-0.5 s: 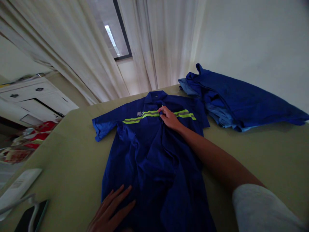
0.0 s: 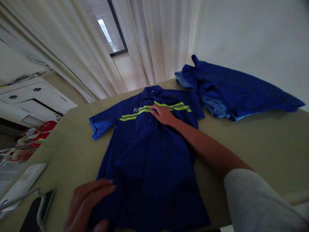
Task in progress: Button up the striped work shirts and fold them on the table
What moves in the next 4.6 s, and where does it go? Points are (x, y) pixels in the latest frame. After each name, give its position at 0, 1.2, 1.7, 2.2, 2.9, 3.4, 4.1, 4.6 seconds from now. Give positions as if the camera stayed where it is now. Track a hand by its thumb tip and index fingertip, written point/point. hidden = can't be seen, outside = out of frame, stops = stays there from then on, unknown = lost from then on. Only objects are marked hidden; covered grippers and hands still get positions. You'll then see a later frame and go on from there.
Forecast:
blue work shirt with yellow-green reflective stripes: (151, 142) (151, 139) (148, 136) (148, 137) stops
right hand: (152, 111)/(150, 110) (156, 113)/(151, 114) (149, 122)/(150, 117) (149, 119)/(149, 121) (149, 119)/(150, 119) (148, 121)/(151, 119) (157, 143)/(157, 140) (154, 138)/(156, 135)

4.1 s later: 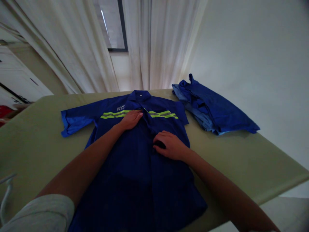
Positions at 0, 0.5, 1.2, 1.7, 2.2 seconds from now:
left hand: (143, 114)/(145, 115) (151, 133)/(150, 137) (149, 132)/(149, 135) (150, 131)/(152, 132) (151, 135)/(149, 141)
right hand: (153, 148)/(153, 145) (149, 143)/(151, 140) (149, 141)/(150, 141) (151, 137)/(153, 137) (150, 154)/(150, 148)

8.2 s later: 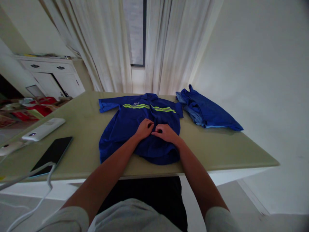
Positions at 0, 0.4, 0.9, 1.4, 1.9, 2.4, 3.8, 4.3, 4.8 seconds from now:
left hand: (152, 124)/(154, 124) (151, 122)/(152, 123) (153, 126)/(154, 121) (153, 123)/(153, 120) (154, 124)/(154, 120) (156, 126)/(155, 126) (152, 133)/(154, 134) (157, 135)/(154, 142) (157, 135)/(153, 143)
right hand: (151, 133)/(156, 134) (151, 137)/(152, 135) (152, 132)/(153, 133) (151, 130)/(152, 131) (153, 128)/(156, 129) (153, 128)/(156, 128) (156, 150)/(156, 148) (157, 146)/(157, 146) (159, 147)/(155, 145)

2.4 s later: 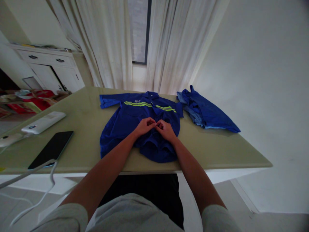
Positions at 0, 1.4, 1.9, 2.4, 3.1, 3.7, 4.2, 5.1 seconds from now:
left hand: (157, 124)/(155, 124) (153, 131)/(155, 132) (158, 133)/(155, 140) (158, 133)/(154, 141) (159, 146)/(161, 144) (161, 145)/(160, 143) (163, 146)/(162, 145) (160, 141)/(161, 144)
right hand: (154, 126)/(156, 126) (156, 148)/(156, 146) (158, 144)/(157, 144) (159, 145)/(156, 143) (159, 144)/(161, 139) (166, 142)/(165, 140) (168, 143)/(166, 141) (163, 144)/(162, 144)

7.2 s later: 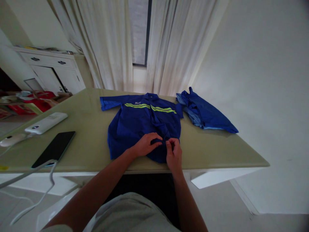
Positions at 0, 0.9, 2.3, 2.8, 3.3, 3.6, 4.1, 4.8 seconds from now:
blue work shirt with yellow-green reflective stripes: (147, 123) (147, 124) (148, 124) (147, 124) (147, 124) (147, 124) (147, 123) (140, 127)
left hand: (162, 144)/(162, 142) (161, 145)/(160, 145) (159, 144)/(159, 144) (159, 141)/(161, 140) (159, 142)/(161, 141) (160, 143)/(161, 143) (141, 141)/(140, 132) (144, 154)/(142, 139)
right hand: (168, 141)/(167, 143) (164, 143)/(162, 144) (161, 144)/(161, 145) (162, 143)/(162, 143) (163, 143)/(162, 143) (163, 143)/(163, 143) (180, 141)/(178, 141) (159, 144)/(158, 142)

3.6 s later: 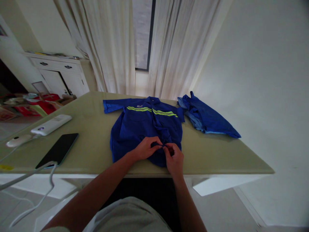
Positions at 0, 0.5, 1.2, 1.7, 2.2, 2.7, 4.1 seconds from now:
blue work shirt with yellow-green reflective stripes: (149, 127) (149, 126) (142, 129) (145, 123) stops
left hand: (161, 146)/(162, 146) (143, 143)/(142, 134) (145, 156)/(144, 142) (161, 149)/(161, 138) (161, 143)/(160, 140) (161, 143)/(160, 139) (158, 136)/(156, 140)
right hand: (165, 146)/(165, 146) (182, 145)/(179, 144) (161, 147)/(159, 145) (162, 139)/(162, 138) (165, 138)/(167, 138) (166, 139)/(166, 135) (162, 141)/(159, 139)

